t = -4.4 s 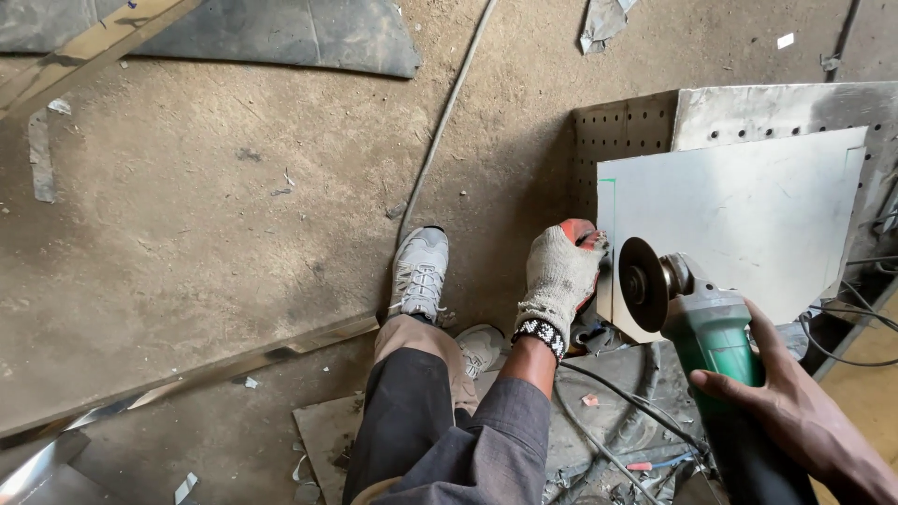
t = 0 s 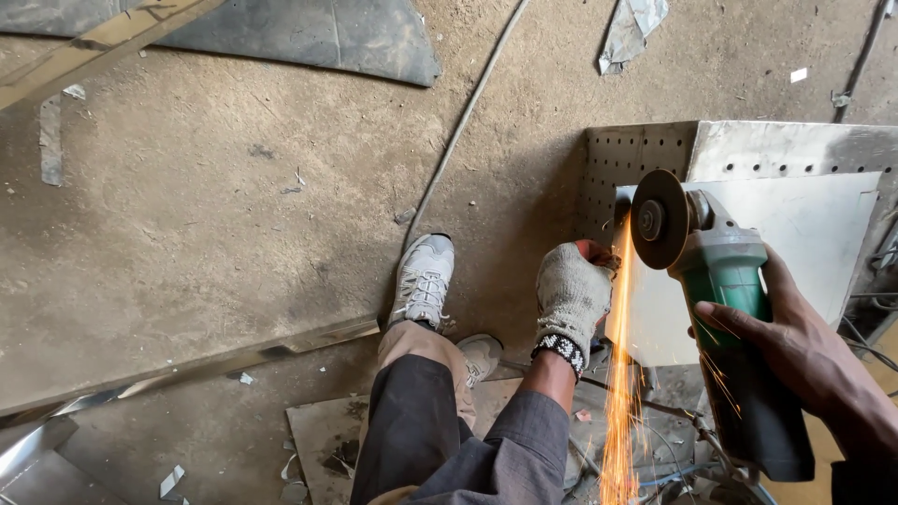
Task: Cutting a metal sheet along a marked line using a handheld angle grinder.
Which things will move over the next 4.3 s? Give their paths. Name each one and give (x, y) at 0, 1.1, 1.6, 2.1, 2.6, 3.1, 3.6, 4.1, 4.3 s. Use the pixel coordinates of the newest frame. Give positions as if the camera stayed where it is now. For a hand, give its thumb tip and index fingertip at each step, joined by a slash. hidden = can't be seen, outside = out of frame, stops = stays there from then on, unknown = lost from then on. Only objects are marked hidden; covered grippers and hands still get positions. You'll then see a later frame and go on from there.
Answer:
green and black angle grinder: (725, 309) (717, 354) (715, 347) (717, 334) (716, 333) (722, 346) (856, 484) outside outside
shiny metal sheet with marked lines: (751, 260) (743, 265) (744, 265) (741, 269) (746, 274) (748, 273) (799, 275) (779, 296) (761, 258)
left hand: (608, 270)/(617, 268) (608, 271)/(618, 268) (606, 280)/(616, 276) (606, 273)/(613, 275) (605, 274)/(620, 273) (610, 273)/(616, 267) (718, 193)/(683, 185) (703, 246)/(688, 240) (654, 255)/(647, 256)
right hand: (702, 307)/(722, 249) (698, 360)/(722, 290) (695, 348)/(718, 281) (693, 338)/(719, 272) (695, 336)/(724, 270) (705, 354)/(743, 278) (848, 494)/(891, 422) outside/(877, 492) outside/(851, 486)

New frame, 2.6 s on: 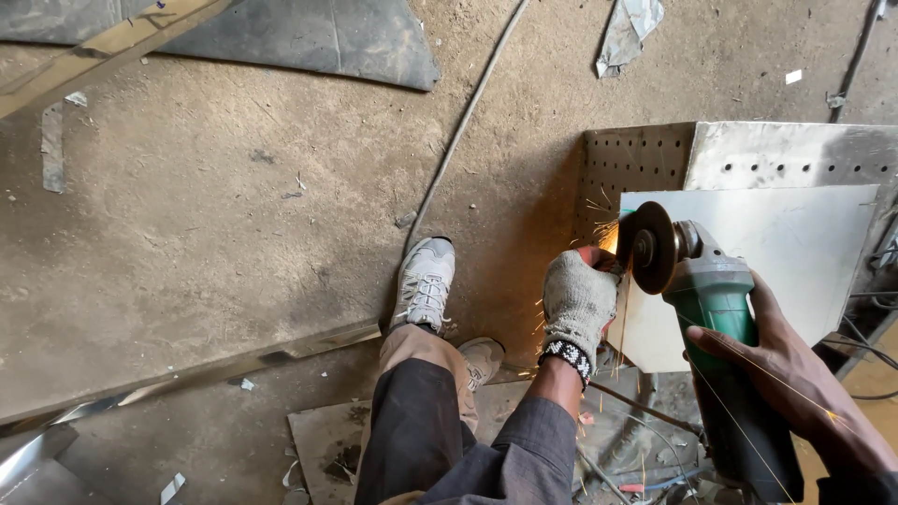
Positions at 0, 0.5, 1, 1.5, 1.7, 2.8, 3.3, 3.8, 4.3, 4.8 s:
green and black angle grinder: (717, 327) (724, 340) (860, 476) outside outside (710, 475) (712, 468) (710, 468) (705, 463) (704, 461)
shiny metal sheet with marked lines: (747, 269) (748, 268) (799, 270) (780, 292) (760, 254) (728, 267) (725, 260) (729, 261) stops
left hand: (606, 271)/(621, 270) (611, 270)/(617, 265) (717, 189)/(682, 183) (703, 243)/(688, 237) (654, 252)/(647, 254) (634, 284)/(629, 297) (630, 283)/(625, 294) (630, 281)/(624, 300) (629, 278)/(623, 300) (629, 276)/(623, 293)
right hand: (696, 330)/(724, 265) (707, 348)/(743, 273) (852, 487)/(894, 415) outside/(881, 486) outside/(855, 480) (695, 484)/(725, 406) (698, 475)/(719, 398) (700, 472)/(719, 398) (694, 468)/(719, 397) (690, 468)/(712, 393)

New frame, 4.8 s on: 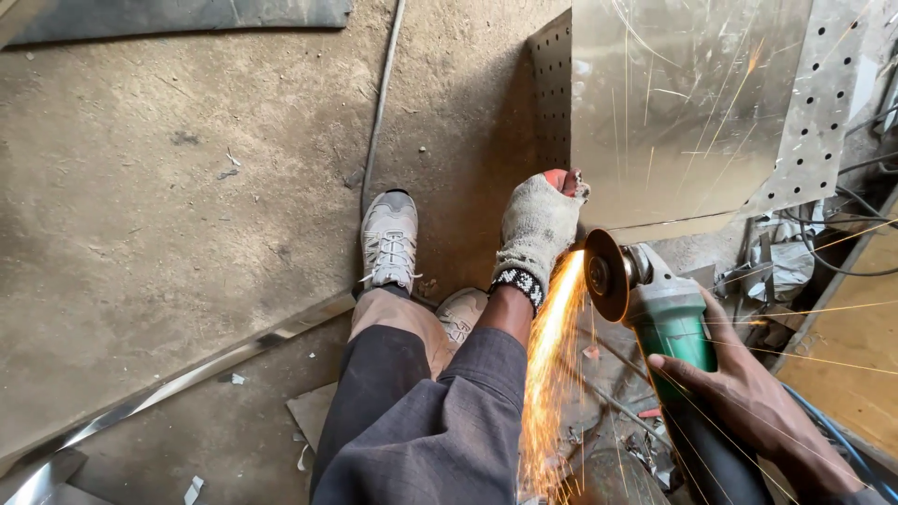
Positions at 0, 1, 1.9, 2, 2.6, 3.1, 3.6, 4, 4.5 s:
green and black angle grinder: (678, 348) (694, 380) (756, 487) outside outside (813, 496) (829, 466) (823, 462) (838, 446)
shiny metal sheet with marked lines: (683, 112) (683, 95) outside outside (755, 232) (763, 208) (755, 200) (757, 197) (764, 199)
left hand: (573, 166)/(575, 190) (582, 167)/(566, 161) (677, 36)/(691, 2) (776, 31)/(814, 1) (888, 86)/(893, 47) (738, 235)/(808, 182) (722, 237)/(804, 172) (734, 231)/(802, 170) (749, 231)/(813, 169)
right hand: (659, 356)/(681, 274) (679, 395)/(703, 316) outside/(778, 454) outside/(781, 476) outside (839, 493)/(823, 456) (855, 461)/(838, 424) (843, 456)/(835, 421) (858, 441)/(853, 412)

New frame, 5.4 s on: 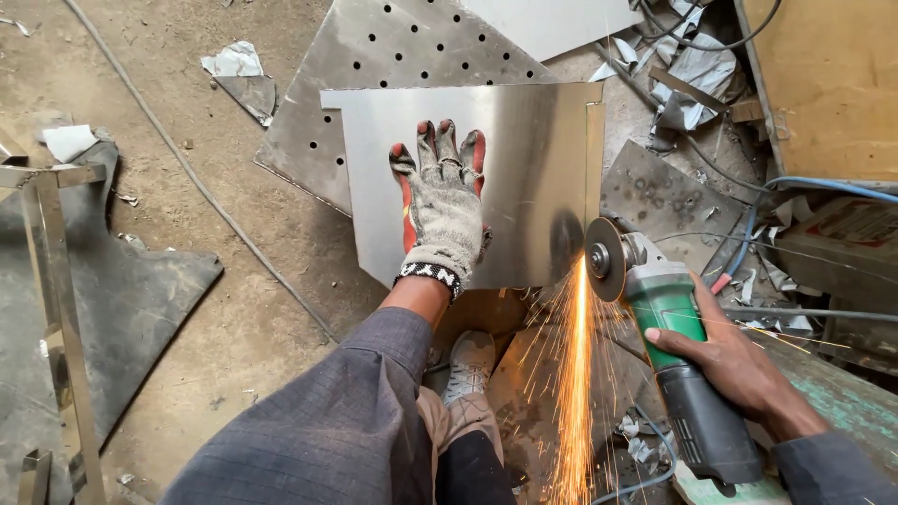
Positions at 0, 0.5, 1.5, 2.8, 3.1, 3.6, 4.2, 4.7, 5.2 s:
green and black angle grinder: (669, 325) (667, 309) (660, 318) (665, 281) (664, 268) (664, 292) stops
left hand: (474, 187)/(475, 137) (435, 178)/(453, 134) (405, 166)/(412, 134) (402, 167)/(414, 133) (417, 169)/(440, 132) (402, 166)/(414, 131) (398, 165)/(428, 128) stops
right hand: (653, 325)/(687, 260) (651, 309)/(681, 242) (641, 320)/(671, 252) (643, 279)/(676, 217) (645, 269)/(666, 210) (644, 290)/(684, 225) (641, 290)/(674, 228) (635, 284)/(668, 219) (639, 287)/(674, 225)

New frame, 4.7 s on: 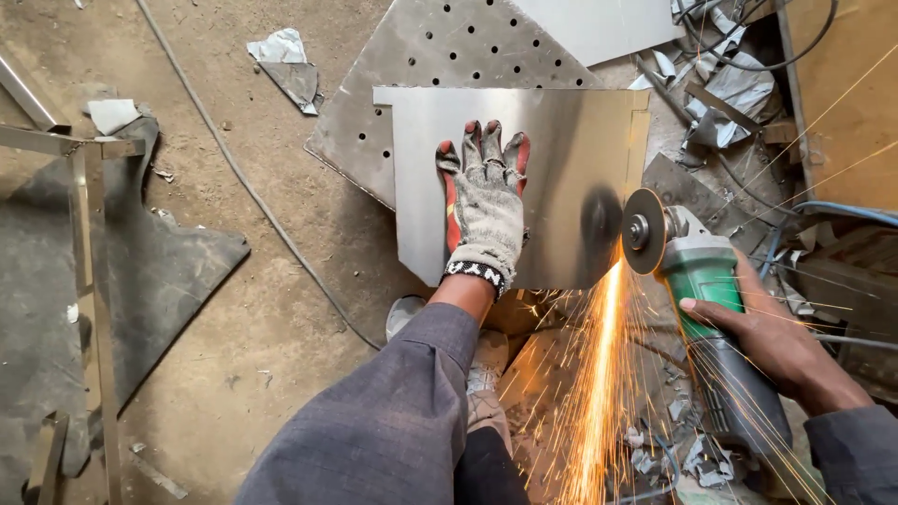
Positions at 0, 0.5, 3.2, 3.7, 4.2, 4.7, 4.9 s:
green and black angle grinder: (707, 300) (706, 304) (720, 261) (719, 252) (722, 226) (721, 203) (721, 193)
left hand: (443, 157)/(473, 125) (446, 159)/(479, 127) (514, 183)/(519, 140) (524, 186)/(525, 143) (463, 171)/(482, 136) (445, 170)/(464, 136) (447, 175)/(459, 142)
right hand: (687, 297)/(719, 236) (689, 300)/(723, 242) (703, 256)/(735, 197) (701, 254)/(723, 197) (702, 225)/(724, 168) (697, 205)/(716, 156) (692, 197)/(711, 145)

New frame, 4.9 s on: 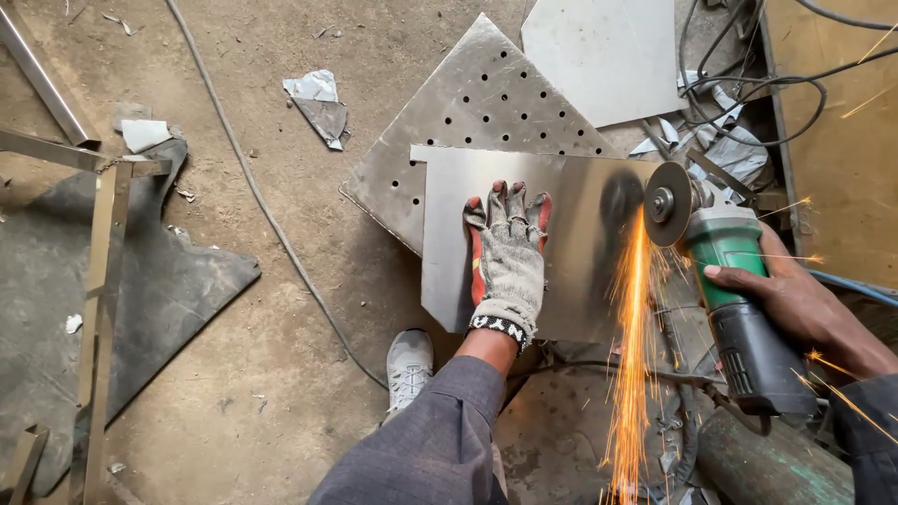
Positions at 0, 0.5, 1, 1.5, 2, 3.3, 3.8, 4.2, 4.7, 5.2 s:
green and black angle grinder: (731, 267) (731, 249) (729, 300) (711, 316) (731, 286) (723, 260) (714, 277) (709, 279) (707, 275) (731, 291)
left hand: (471, 221)/(486, 193) (471, 221)/(493, 189) (470, 215)/(495, 186) (473, 218)/(494, 188) (476, 220)/(494, 189) (469, 222)/(474, 197) (471, 223)/(483, 195) (472, 224)/(478, 201) (468, 220)/(488, 193) (555, 283)/(549, 204)
right hand: (706, 269)/(723, 222) (711, 249)/(725, 207) (712, 298)/(737, 243) (703, 310)/(733, 266) (713, 287)/(730, 234) (705, 263)/(711, 225) (697, 277)/(710, 236) (692, 279)/(702, 237) (691, 275)/(713, 231) (715, 295)/(738, 243)

